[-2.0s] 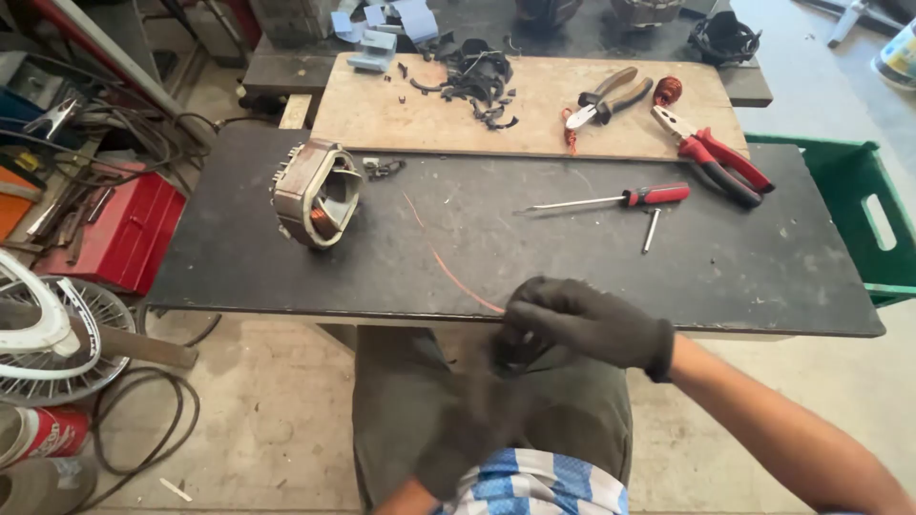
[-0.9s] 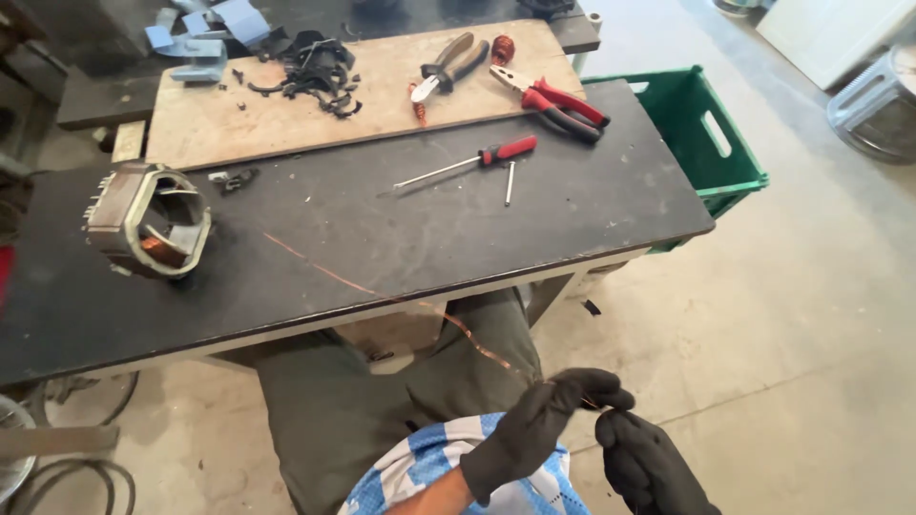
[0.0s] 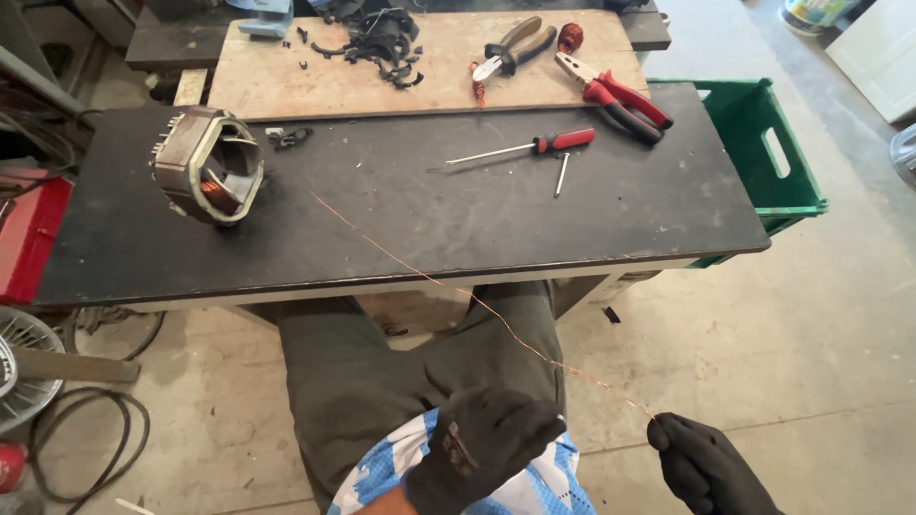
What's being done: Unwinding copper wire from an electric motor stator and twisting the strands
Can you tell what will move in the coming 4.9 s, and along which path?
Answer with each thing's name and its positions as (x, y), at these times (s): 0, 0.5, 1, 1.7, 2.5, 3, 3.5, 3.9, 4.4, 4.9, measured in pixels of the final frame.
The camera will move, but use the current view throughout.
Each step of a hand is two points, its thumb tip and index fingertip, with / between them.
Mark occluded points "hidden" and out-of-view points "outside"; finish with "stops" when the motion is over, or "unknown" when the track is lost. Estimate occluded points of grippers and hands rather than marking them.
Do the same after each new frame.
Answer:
copper wire strands: (512, 335) (507, 346) (510, 350) (522, 351) (513, 354) (485, 339) (483, 337) (470, 332) (444, 333) (442, 332)
left hand: (559, 415)/(536, 409) (556, 372)/(552, 367) (563, 378)/(562, 367) (525, 359)/(524, 342) (538, 371)/(547, 385) (517, 393)/(519, 398) (509, 387)/(513, 382) (501, 386)/(499, 375) (476, 373)/(484, 354) (461, 363)/(487, 405)
right hand: (665, 416)/(662, 450) (708, 415)/(682, 433) (595, 378)/(581, 367) (594, 344)/(580, 360) (587, 357)/(570, 374) (521, 368)/(519, 385) (523, 367)/(516, 374) (520, 375)/(509, 367) (492, 397)/(483, 388) (508, 415)/(493, 434)

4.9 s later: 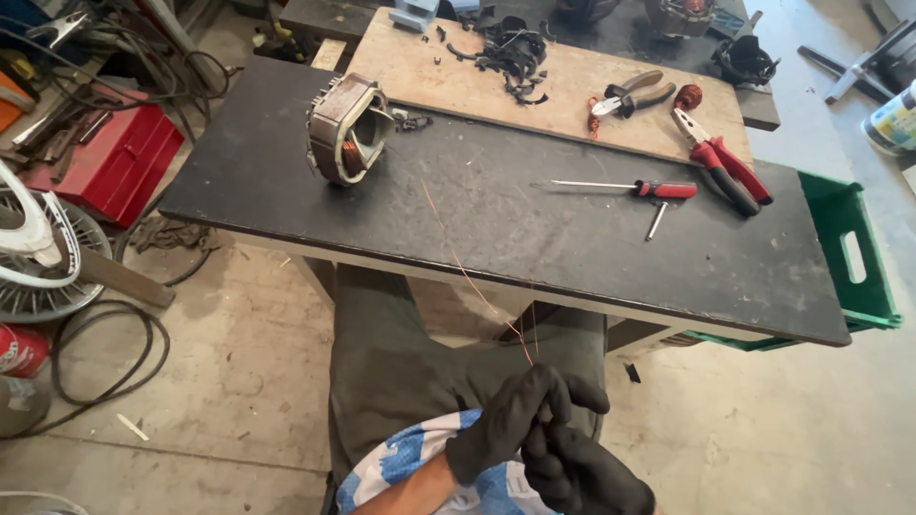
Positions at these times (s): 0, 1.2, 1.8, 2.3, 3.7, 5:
copper wire strands: (521, 338) (498, 310) (483, 329) (493, 334) (513, 363) (508, 366)
left hand: (549, 369)/(561, 416) (542, 307)/(524, 329) (432, 197)/(417, 233) (532, 389)/(542, 389) (512, 394)/(538, 400) (516, 389)/(537, 404)
right hand: (561, 435)/(539, 450) (541, 437)/(537, 460) (536, 446)/(530, 460) (526, 425)/(540, 466) (541, 434)/(556, 472) (532, 436)/(528, 479)

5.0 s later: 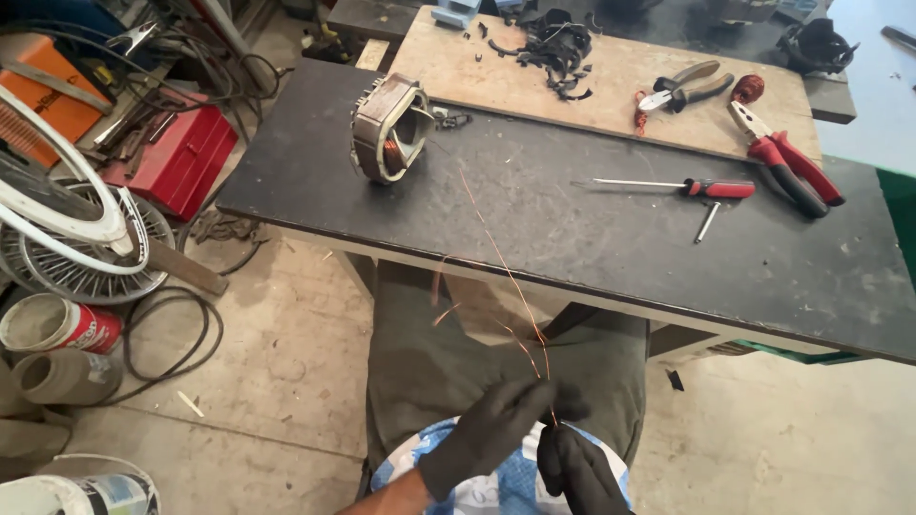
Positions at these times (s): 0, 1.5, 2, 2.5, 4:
copper wire strands: (541, 365) (558, 372) (564, 360) (530, 371) (502, 350)
left hand: (549, 389)/(570, 404) (565, 408)/(570, 411) (566, 397)/(561, 417) (512, 317)/(508, 281) (450, 287)/(496, 335)
right hand: (564, 437)/(558, 480) (583, 419)/(568, 458) (569, 423)/(568, 457) (538, 444)/(552, 463) (543, 377)/(528, 328)

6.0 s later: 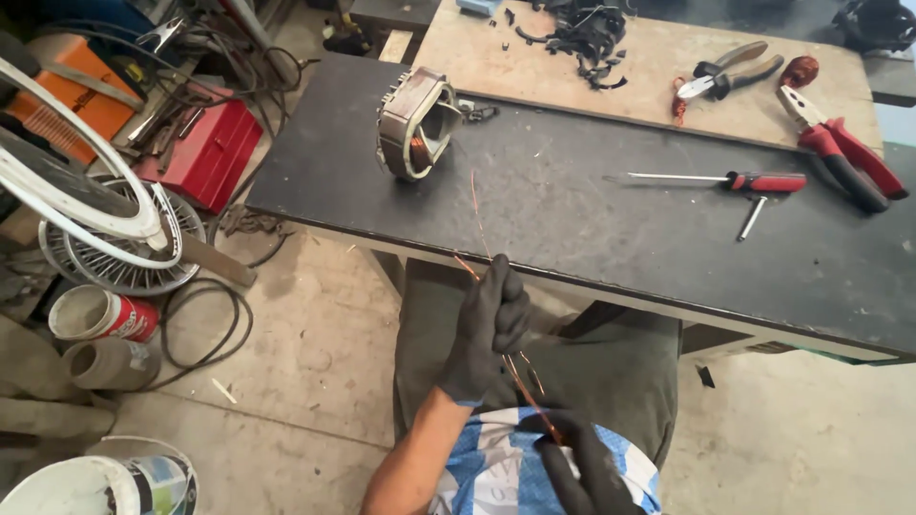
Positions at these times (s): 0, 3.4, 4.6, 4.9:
copper wire strands: (512, 369) (584, 302) (434, 280) (433, 277)
left hand: (502, 253)/(505, 296) (503, 238)/(497, 231) (440, 323)/(444, 317) (437, 326)/(449, 329)
right hand: (551, 446)/(544, 417) (637, 334)/(640, 356) (438, 232)/(440, 219) (447, 221)/(430, 226)

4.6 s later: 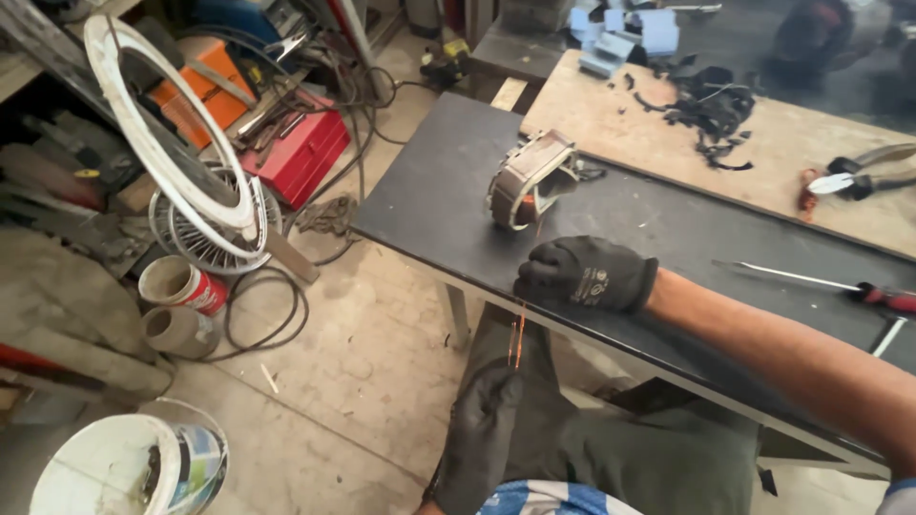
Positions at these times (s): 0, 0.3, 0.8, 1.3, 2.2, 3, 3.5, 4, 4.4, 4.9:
copper wire strands: (518, 335) (518, 332) (509, 325) (530, 327) (589, 272) (581, 254) (603, 213) (614, 193) (619, 216) (655, 219)
left hand: (518, 381)/(521, 374) (517, 385)/(527, 390) (503, 368)/(511, 380) (552, 357)/(538, 363) (563, 346)/(620, 297) (586, 290)/(618, 258) (578, 225)/(593, 208) (638, 195)/(650, 201) (650, 196)/(645, 203) (685, 215)/(684, 139)
right hand: (530, 286)/(533, 274) (539, 276)/(522, 278) (539, 281)/(511, 279) (543, 296)/(520, 283) (615, 251)/(596, 260) (613, 248)/(607, 255) (637, 204)/(588, 221) (600, 228)/(598, 251) (617, 229)/(584, 209) (646, 192)/(640, 184)

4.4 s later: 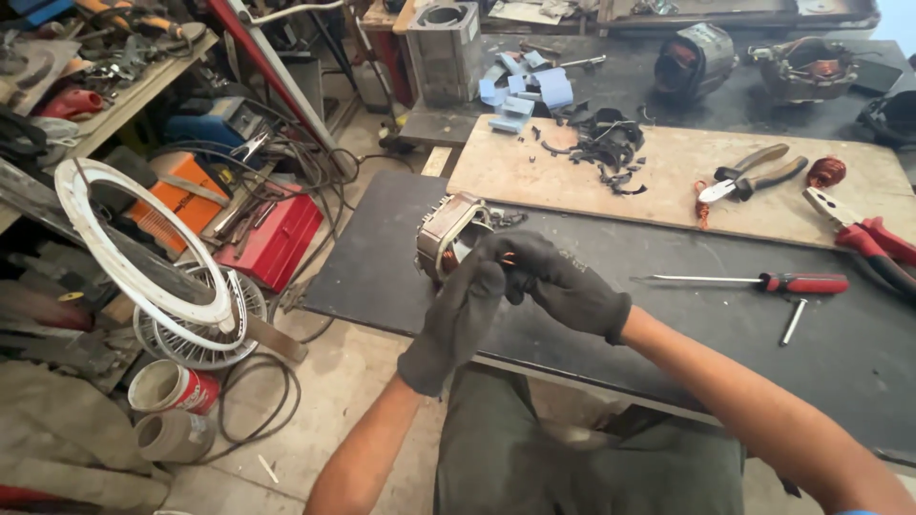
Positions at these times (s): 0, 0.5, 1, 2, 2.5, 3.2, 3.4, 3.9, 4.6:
copper wire strands: (508, 259) (544, 255) (596, 217) (604, 224) (640, 245) (563, 228) (556, 221) (570, 203) (568, 220)
left hand: (522, 240)/(527, 244) (552, 250)/(542, 187) (570, 240)/(554, 183) (569, 274)/(551, 225) (492, 246)/(469, 198) (427, 182)/(429, 187) (450, 205)/(453, 195) (459, 219)/(465, 199) (451, 225)/(449, 205)
right hand: (512, 270)/(481, 257) (539, 232)/(535, 225) (563, 224)/(551, 235) (588, 233)/(577, 242) (606, 245)/(588, 268) (539, 224)/(529, 230) (532, 217)/(526, 220) (535, 207)/(537, 206) (549, 214)/(553, 210)

